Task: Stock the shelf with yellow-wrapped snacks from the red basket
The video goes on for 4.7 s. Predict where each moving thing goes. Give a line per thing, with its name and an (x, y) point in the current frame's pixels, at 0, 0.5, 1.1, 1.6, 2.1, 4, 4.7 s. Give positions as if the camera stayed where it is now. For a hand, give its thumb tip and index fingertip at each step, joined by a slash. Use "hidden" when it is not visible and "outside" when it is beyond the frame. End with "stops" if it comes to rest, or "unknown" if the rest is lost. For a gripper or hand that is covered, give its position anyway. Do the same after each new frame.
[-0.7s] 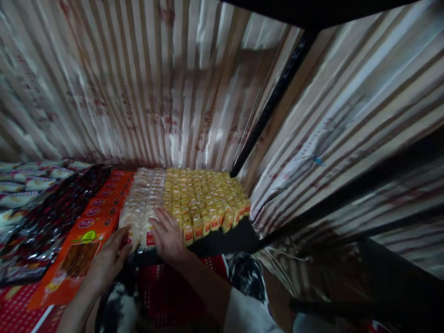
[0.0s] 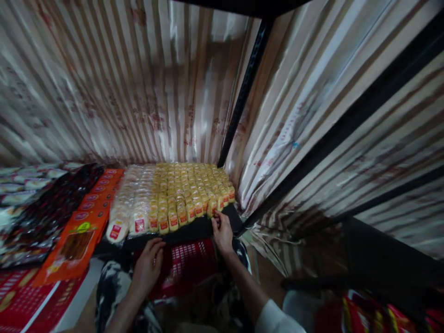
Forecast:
left hand: (161, 250)/(166, 246) (181, 259)/(187, 257) (207, 250)/(213, 250) (209, 233)/(214, 228) (211, 216)/(209, 203) (234, 199)/(233, 196) (202, 241)/(207, 234)

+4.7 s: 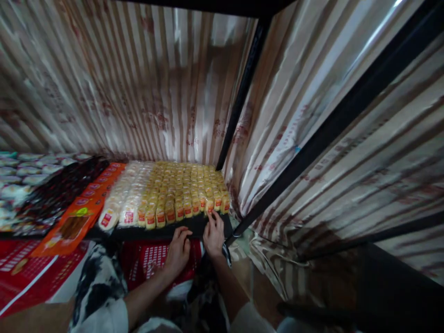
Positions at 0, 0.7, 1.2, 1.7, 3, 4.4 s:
left hand: (185, 240)/(192, 235) (156, 218)/(157, 208) (153, 221)/(154, 216) (188, 212)/(190, 203) (217, 216)/(221, 208) (168, 216)/(164, 206)
right hand: (210, 225)/(207, 212) (170, 225)/(167, 211) (174, 227)/(168, 214) (204, 224)/(201, 215) (216, 222)/(216, 210) (181, 226)/(175, 212)

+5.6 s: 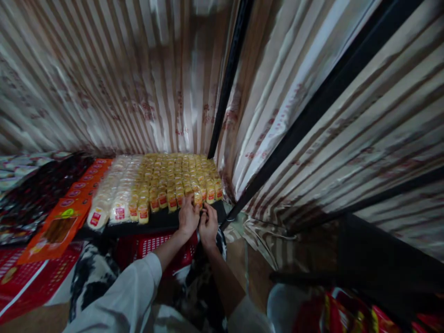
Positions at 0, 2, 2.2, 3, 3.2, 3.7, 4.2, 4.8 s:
left hand: (196, 204)/(195, 195) (220, 202)/(222, 196) (218, 208)/(225, 197) (196, 220)/(204, 210) (194, 221)/(202, 212) (191, 223)/(198, 213) (140, 227)/(138, 215) (146, 226)/(146, 212)

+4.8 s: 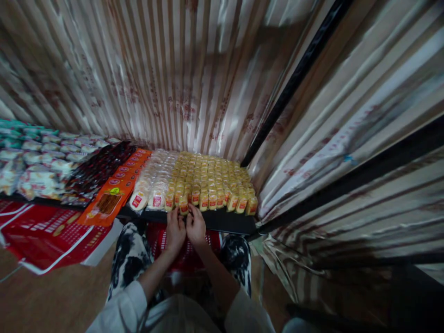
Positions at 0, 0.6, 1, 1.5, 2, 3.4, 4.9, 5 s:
left hand: (179, 219)/(180, 207) (207, 222)/(209, 213) (224, 218)/(223, 210) (221, 215)/(219, 206) (223, 219)/(223, 211) (231, 230)/(235, 215) (192, 208)/(189, 198) (192, 208)/(189, 197)
right hand: (190, 215)/(188, 204) (215, 221)/(216, 210) (229, 219)/(230, 208) (226, 216)/(226, 206) (236, 218)/(237, 206) (245, 207)/(250, 198) (223, 222)/(223, 211) (233, 221)/(236, 211)

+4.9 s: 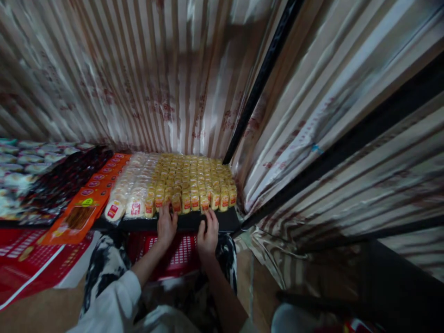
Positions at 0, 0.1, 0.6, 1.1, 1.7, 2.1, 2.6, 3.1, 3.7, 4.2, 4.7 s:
left hand: (174, 211)/(171, 201) (174, 212)/(170, 200) (177, 210)/(172, 199) (191, 209)/(194, 198) (218, 214)/(226, 206) (215, 217)/(224, 206) (215, 215)/(219, 204) (167, 217)/(165, 212) (165, 208)/(162, 204) (165, 209)/(164, 208) (166, 209)/(164, 209)
right hand: (204, 222)/(205, 211) (214, 220)/(217, 209) (228, 202)/(240, 196) (223, 199)/(237, 193) (229, 202)/(236, 196) (230, 202)/(237, 198) (230, 209)/(232, 201) (178, 222)/(176, 210) (178, 222)/(175, 208) (177, 224)/(175, 209) (178, 227)/(175, 210)

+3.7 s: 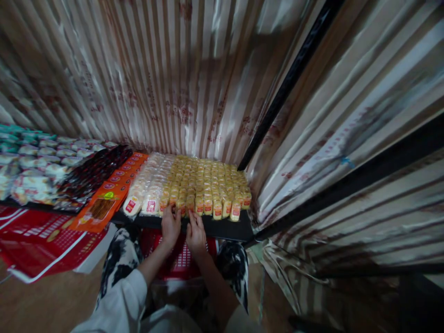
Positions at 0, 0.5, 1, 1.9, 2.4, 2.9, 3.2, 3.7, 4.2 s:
left hand: (178, 209)/(175, 205) (178, 210)/(177, 209) (179, 210)/(177, 209) (208, 207)/(210, 204) (246, 203)/(246, 204) (249, 196)/(252, 197) (247, 199)/(249, 200) (245, 195)/(247, 198) (249, 208)/(254, 207)
right hand: (190, 224)/(189, 210) (190, 226)/(188, 211) (190, 229)/(188, 212) (241, 219)/(245, 209) (242, 217)/(243, 208) (236, 215)/(244, 208) (240, 216)/(245, 209) (244, 217)/(245, 209) (243, 218)/(244, 210)

